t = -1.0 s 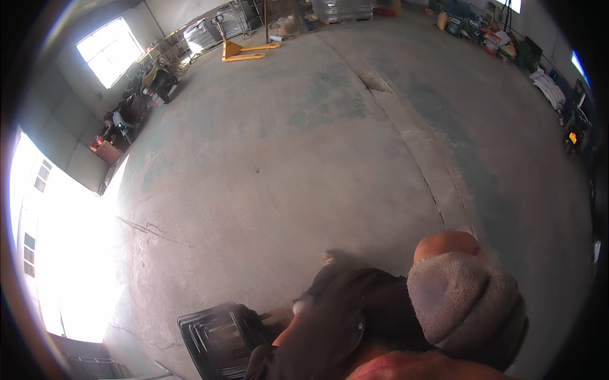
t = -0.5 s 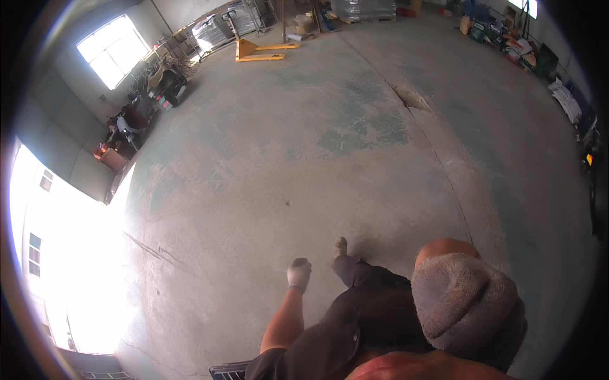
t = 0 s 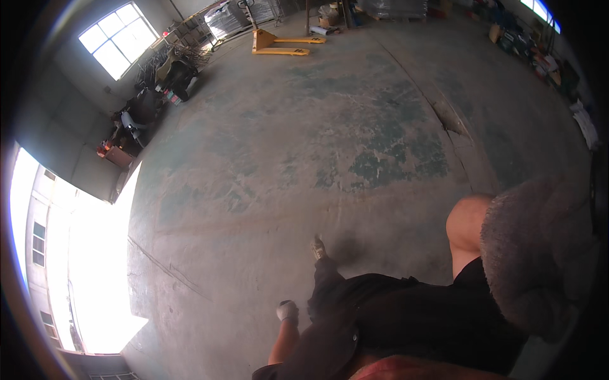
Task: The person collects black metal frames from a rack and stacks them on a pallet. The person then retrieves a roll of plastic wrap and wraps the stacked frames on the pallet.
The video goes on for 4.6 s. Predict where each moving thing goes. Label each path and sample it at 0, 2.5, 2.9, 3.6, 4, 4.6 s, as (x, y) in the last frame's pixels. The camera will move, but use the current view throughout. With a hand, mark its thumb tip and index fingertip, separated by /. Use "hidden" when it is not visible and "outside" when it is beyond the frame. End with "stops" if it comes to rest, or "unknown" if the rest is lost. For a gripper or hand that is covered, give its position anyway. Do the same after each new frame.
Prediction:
left hand: (295, 300)/(297, 300) (317, 51)/(317, 55) (308, 29)/(308, 31) (319, 28)/(319, 30) (315, 24)/(315, 26) (332, 21)/(333, 22)
right hand: (436, 260)/(440, 264) (345, 13)/(347, 13) (362, 25)/(364, 26) (336, 11)/(337, 12) (326, 14)/(326, 15) (314, 27)/(314, 28)

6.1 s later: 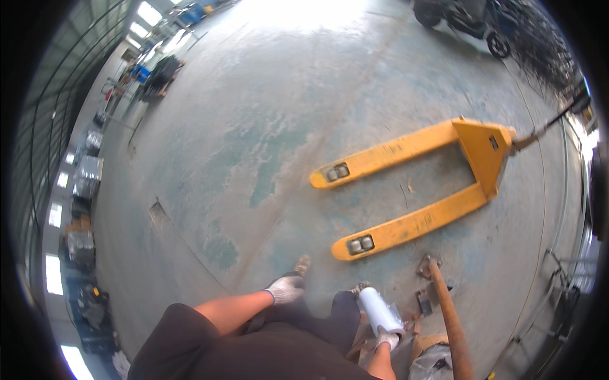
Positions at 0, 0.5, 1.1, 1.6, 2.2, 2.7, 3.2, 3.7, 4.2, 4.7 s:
roll of clear plastic wrap: (380, 312) (369, 296) (323, 199) (248, 126) (222, 105) (190, 92) (175, 88) (160, 85) (149, 82) (148, 83)
left hand: (301, 290)/(303, 287) (239, 256)/(244, 254) (216, 232)/(221, 230) (189, 188)/(193, 188) (164, 160)/(166, 161) (155, 135)/(157, 137) (142, 129)/(143, 131) (140, 123)/(141, 125) (137, 114)/(138, 115) (136, 103)/(137, 105)
right hand: (379, 326)/(389, 328) (365, 305)/(387, 303) (312, 206)/(329, 197) (244, 128)/(258, 118) (216, 108)/(225, 103) (187, 91)/(194, 85) (173, 87)/(177, 83) (158, 85)/(163, 82) (148, 81)/(151, 79) (145, 85)/(149, 83)

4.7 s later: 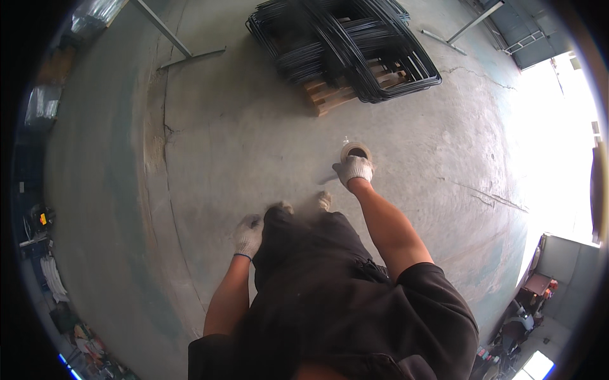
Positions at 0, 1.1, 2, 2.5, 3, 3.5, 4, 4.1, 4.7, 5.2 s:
roll of clear plastic wrap: (348, 160) (286, 161) (309, 139) (323, 133) stops
left hand: (259, 219)/(257, 218) (256, 152)/(248, 163) (267, 133)/(271, 133) (292, 131)/(292, 124) (293, 124)/(292, 124) (292, 111)/(292, 111) (328, 87)/(329, 86) (326, 84)/(327, 82) (332, 94)/(336, 91) (310, 100)/(311, 99)
right hand: (335, 167)/(348, 165) (311, 144)/(312, 147) (346, 131)/(347, 125) (356, 132)/(359, 130) (358, 122)/(358, 123) (353, 117)/(352, 120) (319, 110)/(319, 109) (321, 102)/(321, 105) (400, 67)/(400, 66) (369, 99)/(368, 99)

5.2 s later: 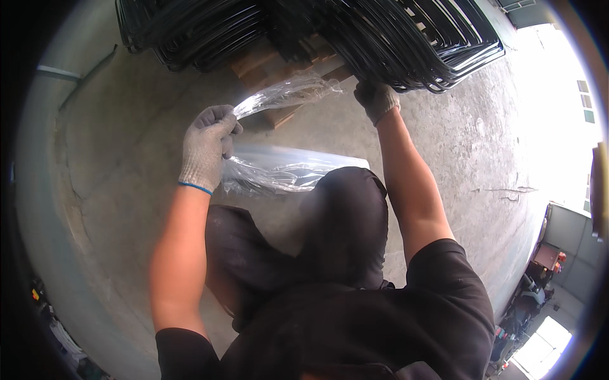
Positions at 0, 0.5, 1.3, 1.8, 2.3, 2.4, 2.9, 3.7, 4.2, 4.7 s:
left hand: (230, 115)/(233, 110) (256, 112)/(261, 97) (334, 95)/(336, 90) (361, 101)/(352, 100) (325, 128)/(330, 107) (333, 138)/(347, 119) (346, 135)/(352, 128) (339, 104)/(338, 117) (345, 117)/(335, 115) (342, 118)/(343, 112)
right hand: (371, 76)/(368, 77) (354, 92)/(351, 96) (356, 107)/(366, 81) (347, 102)/(345, 92) (348, 154)/(350, 154) (350, 160)/(354, 159) (357, 120)/(355, 119) (347, 108)/(345, 114) (344, 118)/(341, 113) (397, 123)/(394, 121)

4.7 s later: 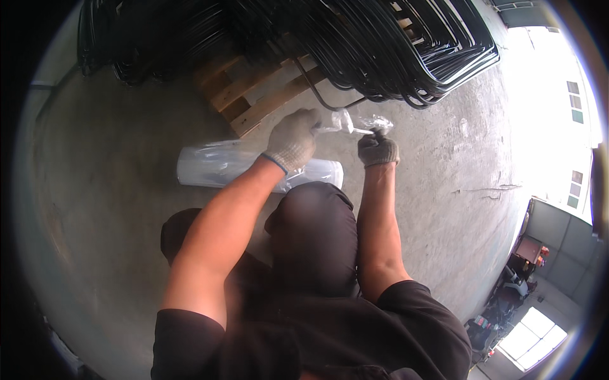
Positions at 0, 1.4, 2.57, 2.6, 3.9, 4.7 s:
roll of clear plastic wrap: (259, 170) (283, 204) (182, 202) (178, 204) (82, 91) (82, 51)
left hand: (314, 129)/(315, 123) (216, 192)/(205, 184) (66, 251)/(74, 224) (53, 252)/(61, 227) unknown
right hand: (376, 128)/(372, 126) (355, 197)/(355, 212) (171, 236)/(186, 225) (165, 240)/(179, 231) (66, 92)/(82, 108) (63, 58)/(65, 73)

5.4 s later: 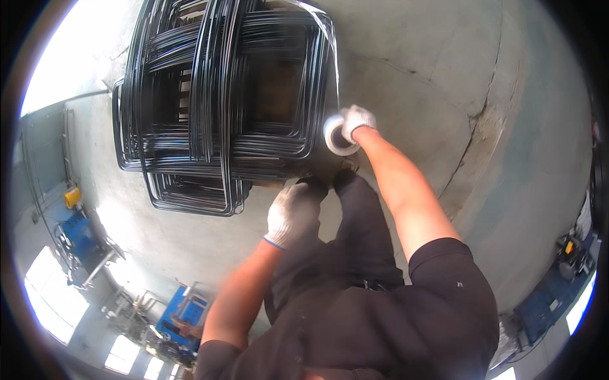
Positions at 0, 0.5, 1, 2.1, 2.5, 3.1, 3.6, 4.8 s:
roll of clear plastic wrap: (341, 133) (336, 156) (333, 157) (296, 164) (287, 174) (277, 206) (251, 217) (194, 215)
left hand: (313, 202)/(314, 188) (324, 190)/(334, 173) (328, 186)/(324, 177) (312, 202)/(312, 193) (296, 209)/(297, 202) (279, 233)/(273, 228) (246, 246)/(242, 239) (174, 232)/(169, 229)
right hand: (348, 125)/(346, 118) (341, 152)/(342, 148) (360, 153)/(356, 149) (328, 143)/(326, 143) (331, 153)/(328, 155) (319, 180)/(317, 184) (299, 191)/(302, 193) (239, 210)/(238, 211)

